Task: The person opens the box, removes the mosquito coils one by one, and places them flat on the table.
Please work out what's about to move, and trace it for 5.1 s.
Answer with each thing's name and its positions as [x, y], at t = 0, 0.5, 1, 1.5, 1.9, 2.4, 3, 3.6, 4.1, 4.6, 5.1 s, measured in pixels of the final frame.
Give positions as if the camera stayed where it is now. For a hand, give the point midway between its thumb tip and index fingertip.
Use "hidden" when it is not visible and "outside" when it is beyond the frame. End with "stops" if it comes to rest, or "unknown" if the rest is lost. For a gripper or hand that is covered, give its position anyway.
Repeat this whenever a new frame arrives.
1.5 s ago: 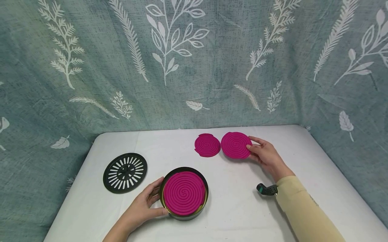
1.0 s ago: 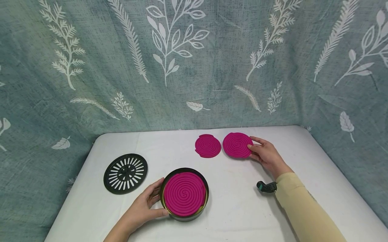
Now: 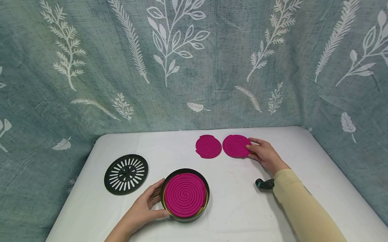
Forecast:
right hand: [250, 141] [251, 140] [255, 140] [258, 139] [258, 140] [257, 138] [252, 141] [241, 147] [232, 152] [224, 157] [216, 161]

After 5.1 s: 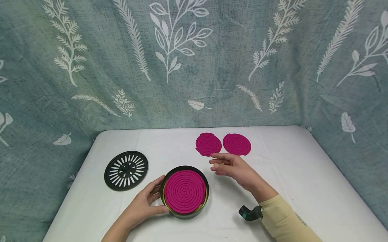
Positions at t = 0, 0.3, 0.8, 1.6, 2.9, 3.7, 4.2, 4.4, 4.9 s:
right hand: [216, 160] [212, 162] [205, 165] [195, 169] [194, 165] [194, 171] [194, 178] stops

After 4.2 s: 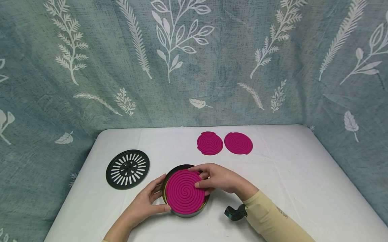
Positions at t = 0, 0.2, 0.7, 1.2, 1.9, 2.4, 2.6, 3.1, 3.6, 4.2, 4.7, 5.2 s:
magenta spiral mosquito coil: [186, 192] [185, 192] [186, 191] [187, 187] [198, 174] [208, 167] [213, 165] [223, 159] [232, 155] [243, 149] [253, 146] [262, 143]
right hand: [196, 177] [196, 177] [198, 176] [201, 172] [212, 162] [223, 157] [228, 155] [238, 152] [246, 148] [258, 145] [268, 141] [276, 139]

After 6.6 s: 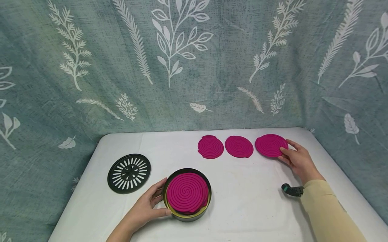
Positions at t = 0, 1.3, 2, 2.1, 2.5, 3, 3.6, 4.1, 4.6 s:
right hand: [285, 142] [285, 142] [288, 144] [289, 144] [289, 143] [289, 144] [290, 145] [290, 147] [284, 151]

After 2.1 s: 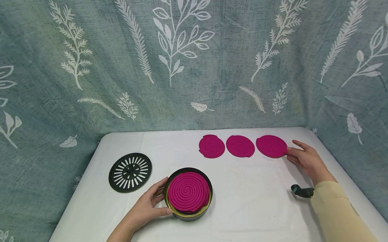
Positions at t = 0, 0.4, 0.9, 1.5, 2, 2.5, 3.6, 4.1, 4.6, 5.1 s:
right hand: [290, 143] [291, 142] [291, 144] [292, 145] [292, 147] [286, 150] [259, 164] [249, 170] [233, 177] [221, 178]

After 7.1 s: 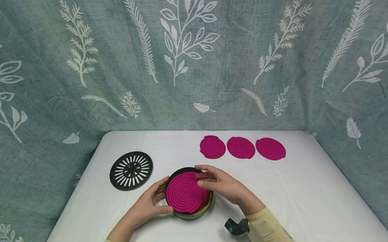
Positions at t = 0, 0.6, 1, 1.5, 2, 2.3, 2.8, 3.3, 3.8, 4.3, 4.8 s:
magenta spiral mosquito coil: [185, 192] [185, 193] [185, 192] [185, 193] [185, 194] [185, 194] [185, 194] [186, 193] [189, 187] [195, 180] [207, 172]
right hand: [201, 173] [203, 168] [203, 170] [201, 173] [199, 179] [198, 180] [198, 181] [200, 179] [205, 174] [211, 169] [224, 164]

